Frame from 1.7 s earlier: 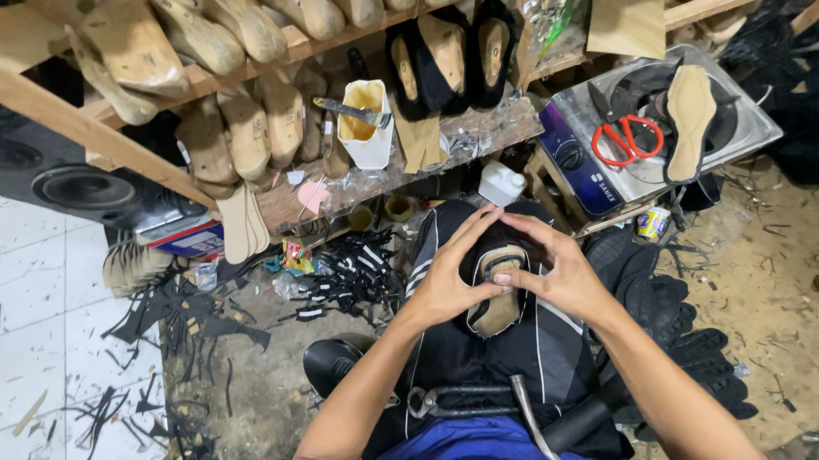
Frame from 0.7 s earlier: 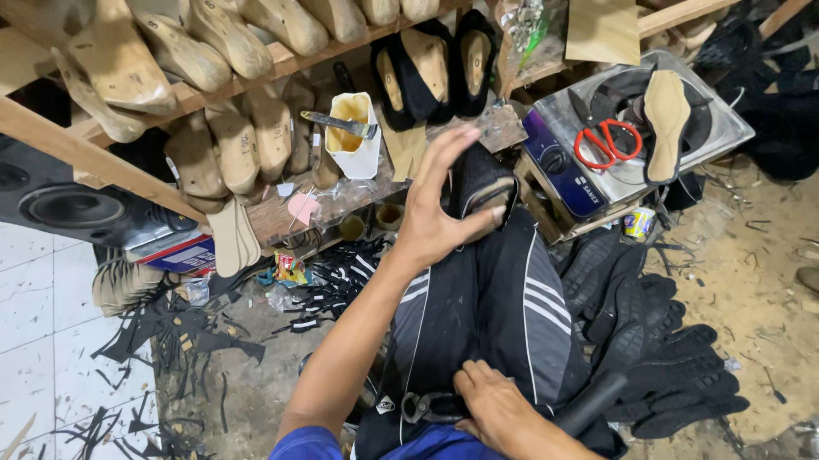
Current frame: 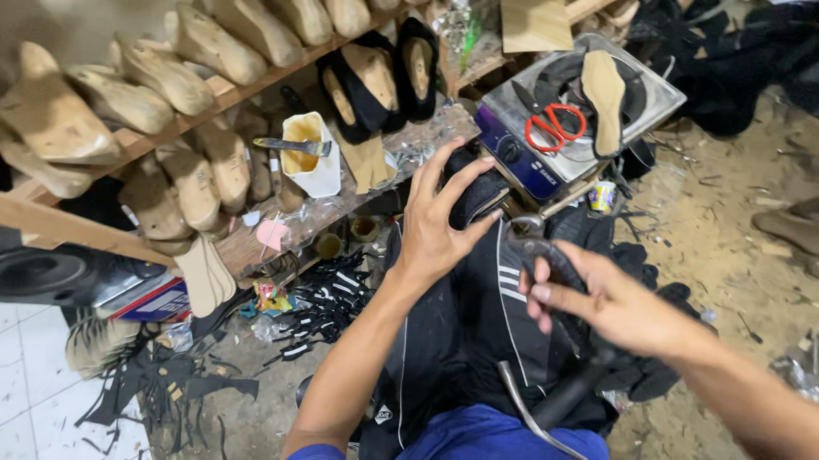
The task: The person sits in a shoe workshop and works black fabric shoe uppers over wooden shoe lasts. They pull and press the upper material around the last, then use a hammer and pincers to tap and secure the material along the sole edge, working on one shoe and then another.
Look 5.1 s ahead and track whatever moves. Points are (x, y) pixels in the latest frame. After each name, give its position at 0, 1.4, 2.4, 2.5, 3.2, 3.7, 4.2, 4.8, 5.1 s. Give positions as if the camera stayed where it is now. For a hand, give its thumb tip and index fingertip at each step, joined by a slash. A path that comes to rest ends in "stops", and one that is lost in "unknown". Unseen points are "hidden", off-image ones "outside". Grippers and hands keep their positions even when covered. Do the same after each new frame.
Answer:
black shoe upper on wooden last: (473, 189) (457, 169) (438, 193) (443, 199) (468, 263) (462, 284) (464, 286) (456, 276) (454, 236)
metal pincers: (557, 275) (490, 189) (463, 364) (478, 395) (478, 395) (478, 395) (478, 395) (478, 395) (465, 396)
left hand: (495, 217)/(487, 162) (457, 171)/(465, 123) (454, 196)/(434, 144) (458, 215)/(437, 155) (487, 292)/(463, 238) (472, 264)/(451, 208) (469, 261)/(458, 214) (448, 248)/(430, 206) (419, 256)/(390, 229)
right hand: (535, 296)/(535, 287) (476, 209)/(474, 202) (460, 354)/(460, 337) (473, 318)/(475, 293) (505, 289)/(496, 255) (471, 244)/(467, 216) (477, 249)/(474, 218) (486, 261)/(480, 226) (461, 391)/(456, 366)

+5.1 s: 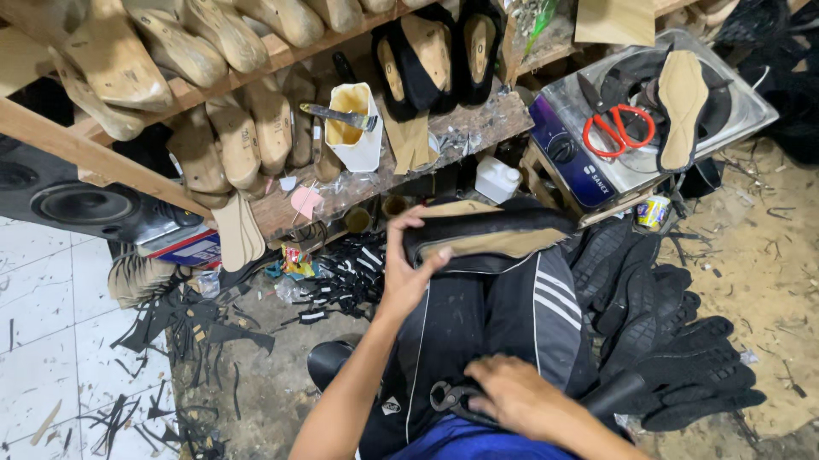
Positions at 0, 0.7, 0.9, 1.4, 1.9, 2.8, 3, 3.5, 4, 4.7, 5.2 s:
metal pincers: (471, 401) (525, 289) (533, 306) (536, 274) (492, 293) (503, 278) (509, 269) (521, 261) (530, 256) (529, 256) (471, 404)
black-handled cobbler's hammer: (601, 400) (601, 400) (601, 400) (601, 400) (601, 400) (601, 400) (601, 400) (601, 400) (601, 400) (601, 400) (556, 423)
left hand: (447, 251)/(421, 218) (477, 243)/(479, 225) (483, 263)/(486, 227) (459, 273)/(465, 234) (455, 282)/(464, 246) (474, 254)/(481, 219) (481, 252)/(491, 213) (492, 243)/(503, 203) (500, 235)/(507, 199) (508, 230)/(512, 201) (516, 233)/(511, 210)
right hand: (467, 393)/(466, 367) (512, 302)/(515, 300) (525, 302)/(506, 289) (515, 284)/(517, 285) (484, 313)/(493, 305) (519, 299)/(516, 285) (529, 302)/(525, 279) (532, 288)/(532, 269) (548, 283)/(545, 266) (532, 281)/(533, 270) (576, 424)/(555, 381)

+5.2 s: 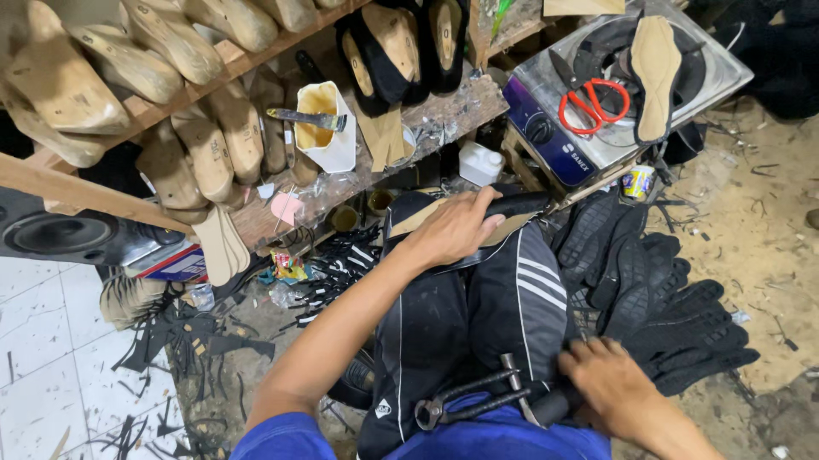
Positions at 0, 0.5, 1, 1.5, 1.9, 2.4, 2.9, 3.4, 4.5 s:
metal pincers: (468, 400) (468, 400) (468, 400) (468, 400) (468, 400) (468, 400) (468, 400) (463, 403) (485, 248)
black-handled cobbler's hammer: (553, 404) (635, 293) (593, 252) (527, 239) (516, 248) (479, 245) (549, 369) (547, 415) (547, 415)
left hand: (502, 217)/(495, 194) (477, 241)/(480, 192) (481, 229)/(481, 187) (469, 230)/(455, 193) (438, 232)/(427, 201) (441, 228)/(431, 195) (434, 240)/(411, 200) (519, 220)/(521, 174) (453, 241)/(455, 209)
right hand: (576, 398)/(553, 358) (624, 319)/(626, 295) (550, 242)/(563, 228) (512, 247)/(516, 240) (511, 242)/(514, 241) (490, 252)/(495, 239) (574, 363)/(573, 335) (472, 393)/(470, 364) (484, 269)/(494, 258)

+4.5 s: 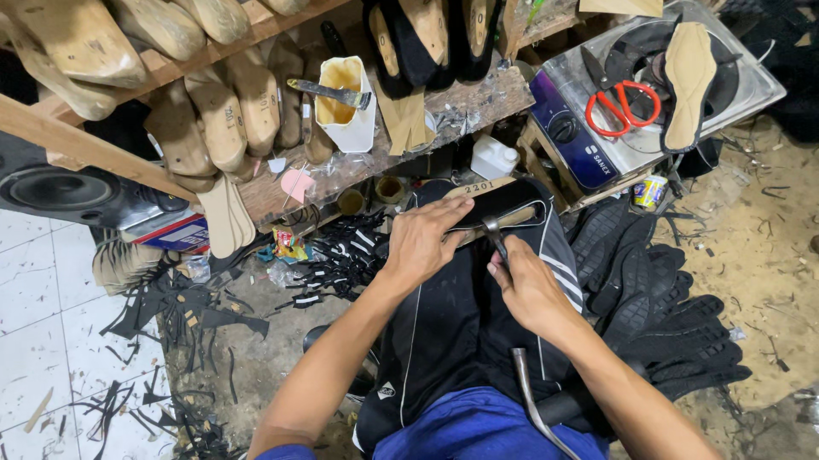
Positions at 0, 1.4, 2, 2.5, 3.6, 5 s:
metal pincers: (499, 245) (519, 242) (481, 281) (464, 264) (469, 263) (480, 256)
left hand: (463, 235)/(469, 203) (488, 215)/(483, 173) (442, 259)/(447, 214) (442, 254)/(452, 209) (451, 237)/(454, 204) (468, 227)/(466, 190)
right hand: (492, 267)/(502, 257) (512, 238)/(526, 233) (466, 281)/(462, 281) (466, 282)/(476, 270) (473, 283)/(481, 273) (475, 276)/(482, 273)

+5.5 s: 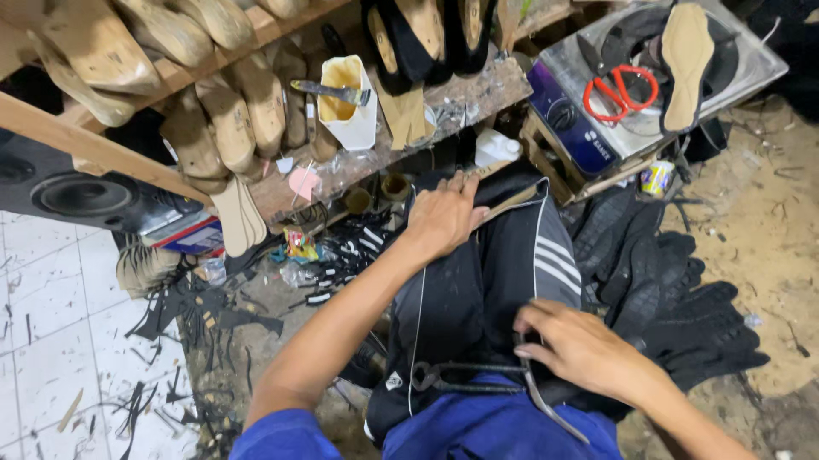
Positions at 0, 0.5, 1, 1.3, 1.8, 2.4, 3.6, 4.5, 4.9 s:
black shoe upper on wooden last: (484, 199) (494, 212) (505, 208) (510, 208) (503, 214) (493, 219) (507, 220) (449, 214) (462, 201)
black-handled cobbler's hammer: (566, 386) (619, 353) (513, 251) (500, 260) (571, 248) (596, 214) (566, 374) (601, 342) (601, 342)
left hand: (487, 211)/(474, 173) (452, 247)/(448, 208) (466, 246)/(462, 214) (468, 251)/(463, 217) (465, 250)/(462, 222) (462, 249)/(458, 223) (448, 253)/(462, 215) (394, 204)/(480, 191) (399, 194)/(489, 184)
right hand: (532, 362)/(527, 332) (636, 371)/(627, 335) (510, 277)/(521, 265) (510, 278)/(521, 269) (542, 272)/(548, 248) (577, 237)/(588, 214) (591, 322)/(595, 313) (511, 290)/(501, 264) (529, 288)/(516, 268)

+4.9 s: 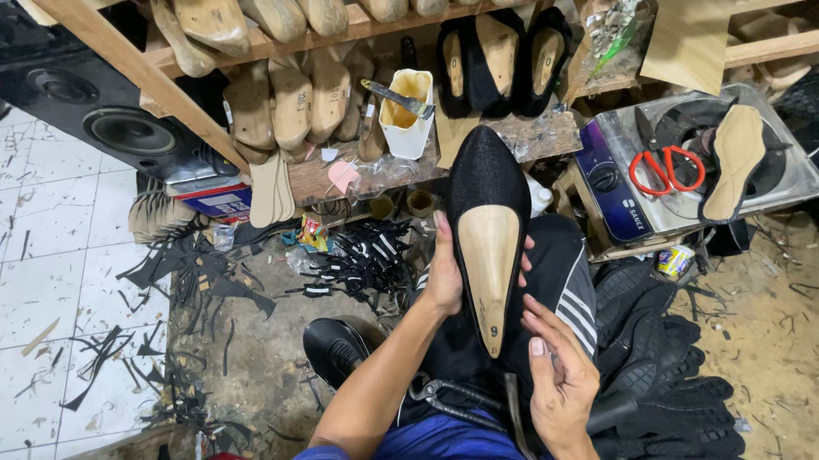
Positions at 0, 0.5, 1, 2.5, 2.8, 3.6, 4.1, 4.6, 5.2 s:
black shoe upper on wooden last: (489, 236) (489, 248) (497, 285) (467, 226) (478, 228) (452, 219) (443, 229) (466, 268) (504, 315)
metal pincers: (458, 402) (458, 402) (458, 402) (499, 342) (531, 285) (489, 220) (540, 177) (560, 185) (561, 319)
left hand: (430, 214)/(519, 227) (438, 210)/(524, 226) (464, 251)/(509, 256) (481, 229)/(450, 151) (491, 248)/(471, 173) (457, 217)/(431, 147) (445, 218)/(407, 158) (471, 240)/(446, 180) (514, 312)/(511, 245)
right hand: (534, 339)/(526, 316) (533, 349)/(531, 316) (516, 334)/(535, 296) (493, 337)/(479, 329) (521, 313)/(524, 302) (477, 253)/(489, 249) (517, 165)/(524, 176) (550, 177)/(544, 183) (537, 338)/(532, 332)

